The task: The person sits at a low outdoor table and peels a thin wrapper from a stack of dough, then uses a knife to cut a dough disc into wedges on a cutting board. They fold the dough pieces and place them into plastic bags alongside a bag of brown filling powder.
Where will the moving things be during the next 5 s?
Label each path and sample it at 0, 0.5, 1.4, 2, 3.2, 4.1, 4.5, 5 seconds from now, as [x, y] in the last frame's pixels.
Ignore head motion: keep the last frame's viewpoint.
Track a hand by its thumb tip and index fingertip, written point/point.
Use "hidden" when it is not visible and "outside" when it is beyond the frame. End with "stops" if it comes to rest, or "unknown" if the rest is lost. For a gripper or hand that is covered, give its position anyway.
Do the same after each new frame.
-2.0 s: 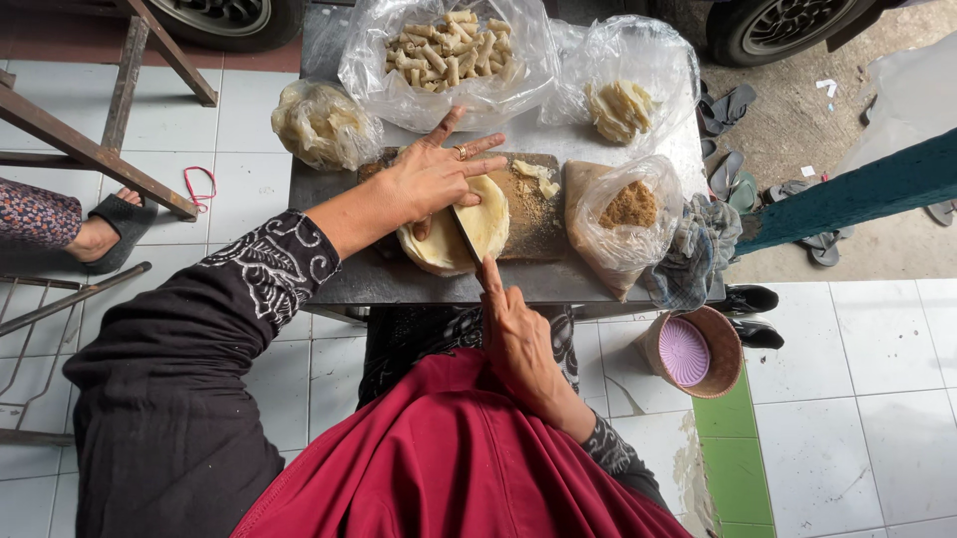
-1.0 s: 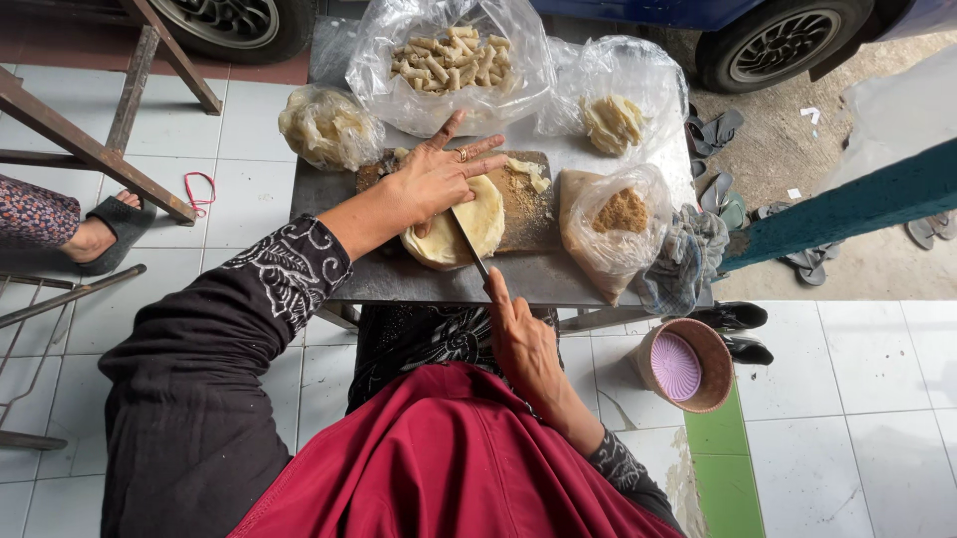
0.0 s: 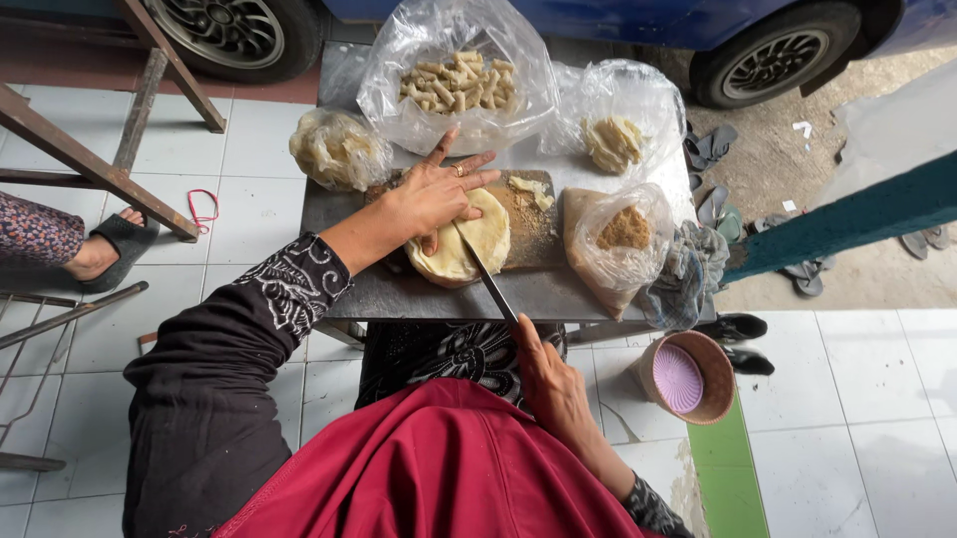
kitchen knife with wooden handle: [493, 291] [496, 289] [500, 286] [514, 280] [512, 279] [509, 282] [506, 295] [502, 299]
stack of thin dough wrappers: [462, 241] [463, 241] [463, 244] [468, 243] [470, 234] [478, 225] stops
left hand: [421, 249]/[474, 221] [418, 255]/[477, 219] [421, 259]/[484, 216] [430, 255]/[503, 215] [441, 231]/[422, 187] [431, 240]/[401, 181] [433, 248]/[399, 186] [428, 250]/[401, 192]
right hand: [522, 354]/[524, 315] [525, 349]/[526, 307] [524, 337]/[527, 297] [538, 332]/[542, 290] [537, 333]/[540, 291] [537, 332]/[540, 292] [534, 352]/[536, 315] [525, 351]/[528, 316]

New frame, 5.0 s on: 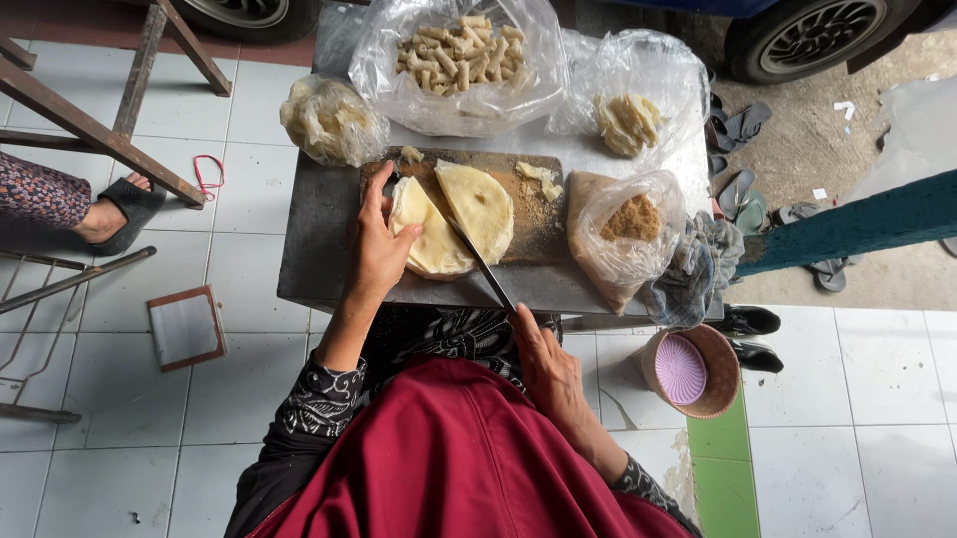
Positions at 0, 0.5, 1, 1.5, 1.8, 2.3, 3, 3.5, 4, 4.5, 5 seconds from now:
kitchen knife with wooden handle: [495, 284] [495, 284] [489, 289] [481, 279] [484, 273] [499, 288] [508, 307] [513, 317] [485, 275] [471, 265] [432, 287]
half-moon stack of dough wrappers: [428, 236] [421, 227] [417, 227] [415, 220] [416, 217] [403, 231] [400, 227] [388, 247] [393, 204] [380, 230] [333, 206]
left hand: [420, 228]/[390, 165] [416, 216]/[390, 154] [409, 219]/[384, 161] [410, 209]/[388, 151] [406, 207]/[388, 156] [389, 222]/[365, 163] [388, 217]/[366, 161] [380, 242]/[351, 184] [381, 186]/[363, 132] [375, 228]/[350, 169] [326, 215]/[292, 118]
right hand: [517, 339]/[522, 303] [523, 343]/[527, 303] [505, 343]/[511, 305] [500, 329]/[502, 293] [506, 325]/[507, 286] [530, 347]/[532, 312] [541, 367]/[541, 333] [557, 373]/[556, 338] [507, 330]/[511, 294] [484, 316]/[487, 275] [486, 312]/[471, 284]

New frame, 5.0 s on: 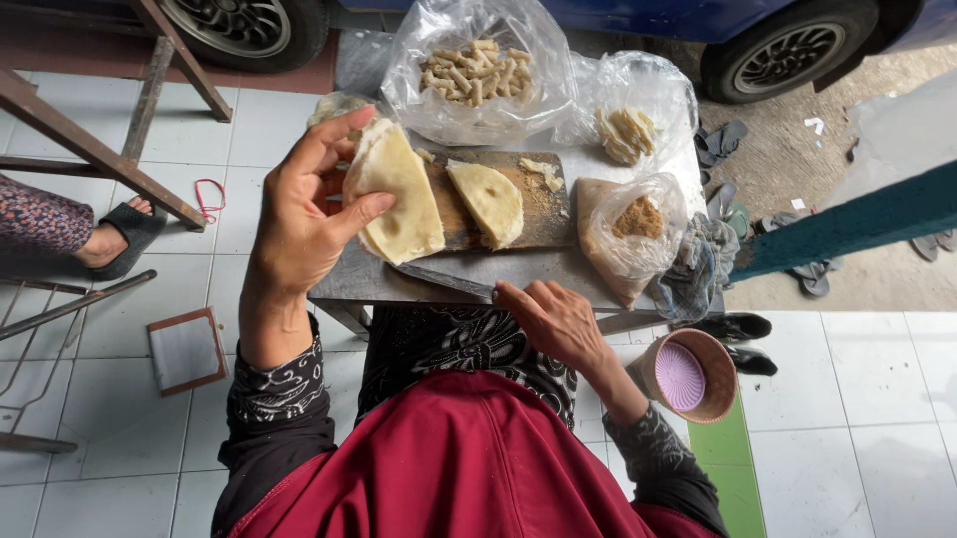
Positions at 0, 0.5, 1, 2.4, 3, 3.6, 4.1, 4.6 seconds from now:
stack of thin dough wrappers: [490, 200] [490, 200] [490, 200] [590, 228] [550, 214] [452, 183] [450, 214] [453, 217]
half-moon stack of dough wrappers: [396, 196] [414, 192] [437, 196] [478, 186] [458, 216] [449, 236] hidden hidden
left hand: [392, 203]/[367, 116] [417, 202]/[415, 131] [437, 195]/[434, 130] [469, 180]/[462, 112] [439, 192]/[416, 159] [424, 185]/[415, 148] [436, 194]/[424, 162] [435, 211]/[425, 169]
right hand: [514, 304]/[501, 277] [531, 287]/[499, 261] [524, 253]/[534, 215] [601, 233]/[598, 205] [555, 214]/[557, 179] [465, 171]/[481, 122] [470, 200]/[491, 159] [471, 223]/[495, 200]

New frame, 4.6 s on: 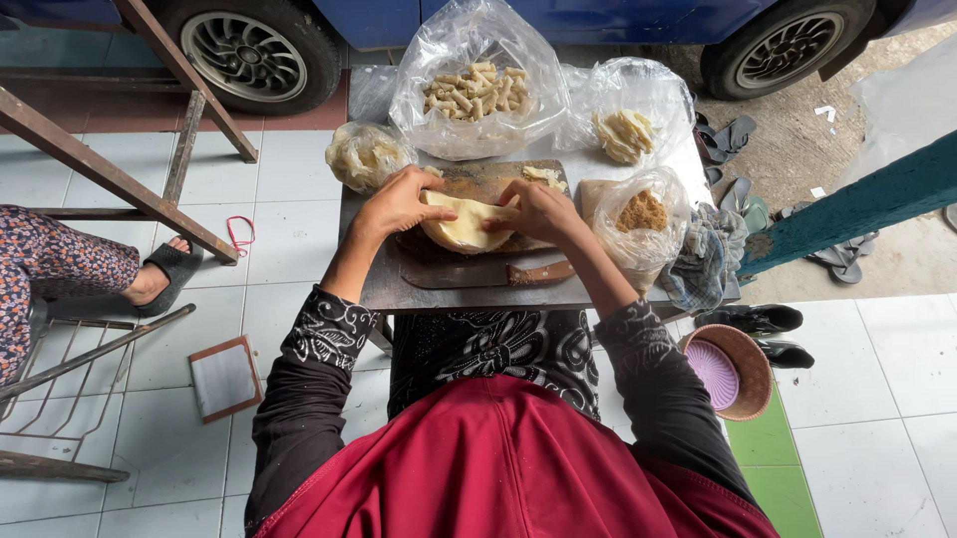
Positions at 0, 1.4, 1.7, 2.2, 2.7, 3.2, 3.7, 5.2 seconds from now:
kitchen knife with wooden handle: [486, 276] [486, 276] [486, 276] [486, 276] [486, 276] [486, 276] [486, 276] [493, 222]
stack of thin dough wrappers: [468, 223] [474, 212] [467, 217] [468, 199] [470, 196] [470, 201] [466, 208] [469, 212]
left hand: [452, 219]/[440, 181] [454, 221]/[451, 210] [429, 213]/[422, 233] [422, 235]/[426, 217] [423, 234]/[427, 215] [421, 235]/[426, 220] [429, 207]/[425, 192] [443, 232]/[435, 218]
right hand: [485, 226]/[507, 204] [477, 182]/[478, 172] [482, 175]/[488, 158] [444, 244]/[439, 220] [446, 236]/[447, 220] [441, 243]/[441, 226] [474, 240]/[466, 214] [533, 259]/[534, 225]

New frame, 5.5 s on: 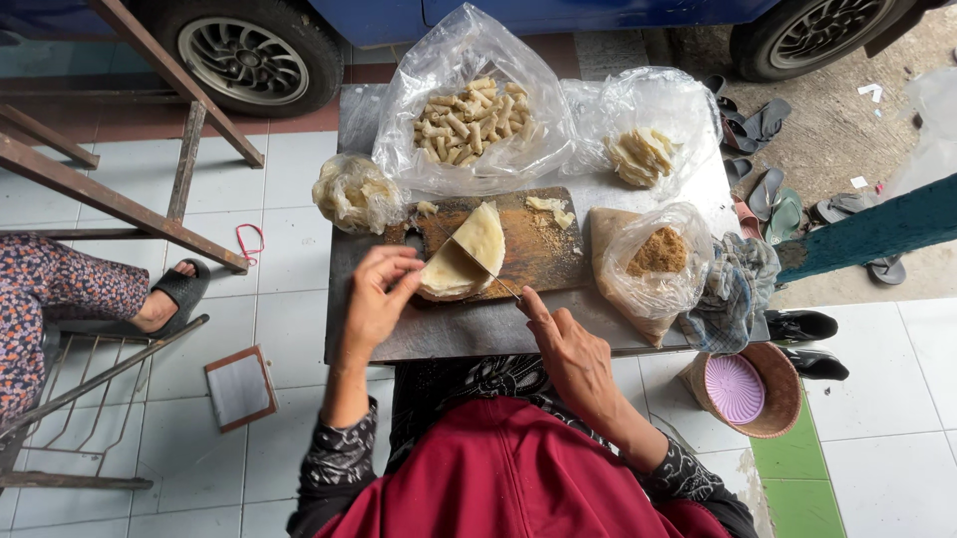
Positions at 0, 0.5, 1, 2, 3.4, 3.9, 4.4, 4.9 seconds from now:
kitchen knife with wooden handle: [496, 276] [501, 276] [509, 272] [517, 274] [512, 273] stops
left hand: [422, 275]/[424, 262] [450, 275]/[480, 222] [448, 250]/[479, 210] [451, 286]/[488, 231] [446, 286]/[486, 232] [449, 290]/[498, 233] [458, 284]/[495, 222] [454, 292]/[496, 225]
right hand: [539, 334]/[527, 288] [544, 331]/[533, 284] [553, 320]/[542, 276] [558, 316]/[551, 274] [554, 317]/[547, 276] [559, 326]/[544, 280] [557, 324]/[543, 277] [549, 322]/[539, 274]

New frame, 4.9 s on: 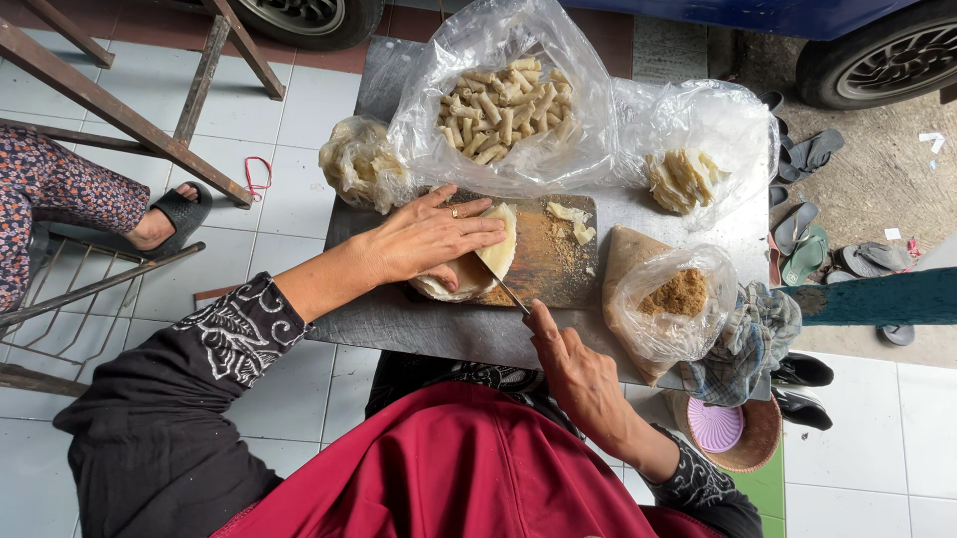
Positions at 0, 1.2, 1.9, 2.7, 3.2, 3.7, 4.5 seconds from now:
kitchen knife with wooden handle: [507, 291] [509, 324] [498, 302] [771, 466] [506, 404] [477, 359] [783, 337]
stack of thin dough wrappers: [478, 259] [478, 270] [474, 268] [467, 285] [467, 290] [470, 267] [470, 267]
left hand: [445, 295]/[504, 232] [448, 299]/[503, 241] [447, 301]/[502, 243] [450, 317]/[489, 266] [439, 294]/[445, 257] [449, 295]/[425, 270] [444, 299]/[428, 266]
right hand: [539, 350]/[539, 300] [545, 383]/[540, 338] [526, 347]/[523, 305] outside/[823, 531] [560, 429]/[547, 414] [543, 387]/[508, 361] [793, 390]/[796, 370]

